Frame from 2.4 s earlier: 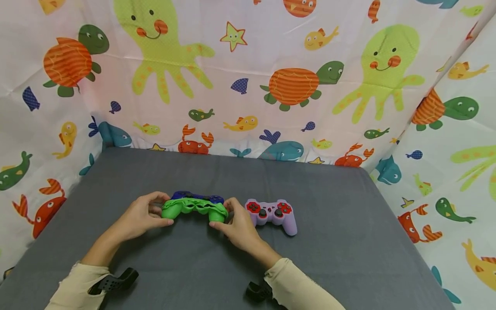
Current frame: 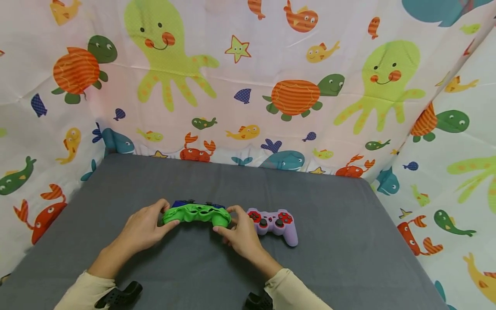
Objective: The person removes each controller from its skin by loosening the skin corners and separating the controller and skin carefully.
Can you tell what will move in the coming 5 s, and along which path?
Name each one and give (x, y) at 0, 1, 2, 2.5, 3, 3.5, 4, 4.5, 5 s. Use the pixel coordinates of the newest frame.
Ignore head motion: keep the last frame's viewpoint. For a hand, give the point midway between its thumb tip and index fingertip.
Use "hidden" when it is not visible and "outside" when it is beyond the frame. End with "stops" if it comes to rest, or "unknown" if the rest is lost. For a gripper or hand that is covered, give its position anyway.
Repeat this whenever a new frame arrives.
green silicone controller skin: (197, 214) (199, 214) (199, 216) (200, 216) (200, 217) (202, 219) (204, 220) stops
left hand: (177, 217) (180, 216) (178, 219) (179, 220) (182, 220) (186, 223) (192, 222) (195, 219) (192, 214)

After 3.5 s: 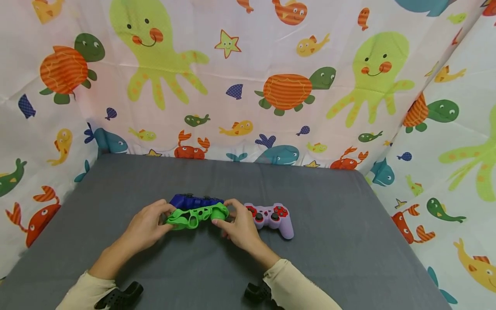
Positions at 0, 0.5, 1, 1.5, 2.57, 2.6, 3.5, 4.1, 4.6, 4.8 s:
left hand: (181, 220) (187, 219) (190, 217) (186, 211) (178, 202) stops

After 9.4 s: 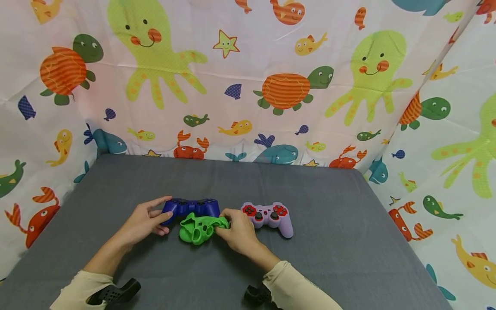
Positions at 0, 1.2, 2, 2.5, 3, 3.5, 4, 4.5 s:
dark blue game controller: (191, 208) (165, 193) (143, 190) (135, 192) stops
left hand: (175, 203) (147, 190) (126, 188) (118, 186) (116, 184) (116, 189) stops

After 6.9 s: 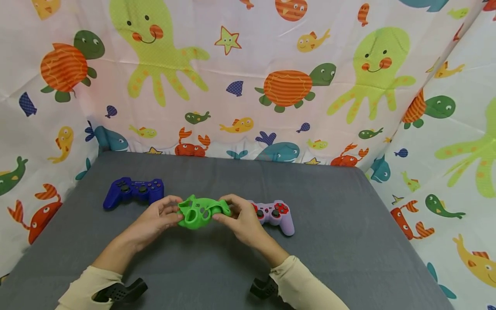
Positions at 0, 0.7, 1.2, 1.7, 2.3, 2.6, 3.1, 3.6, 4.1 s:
green silicone controller skin: (201, 211) (203, 209) (200, 203) (204, 211) (203, 215) (203, 211) (192, 215) (194, 209) (199, 204)
left hand: (188, 208) (187, 210) (181, 205) (184, 204) (187, 207) (184, 209) (177, 194) (171, 189) (179, 197)
right hand: (217, 211) (225, 200) (226, 199) (222, 212) (221, 204) (222, 202) (218, 208) (214, 214) (225, 195)

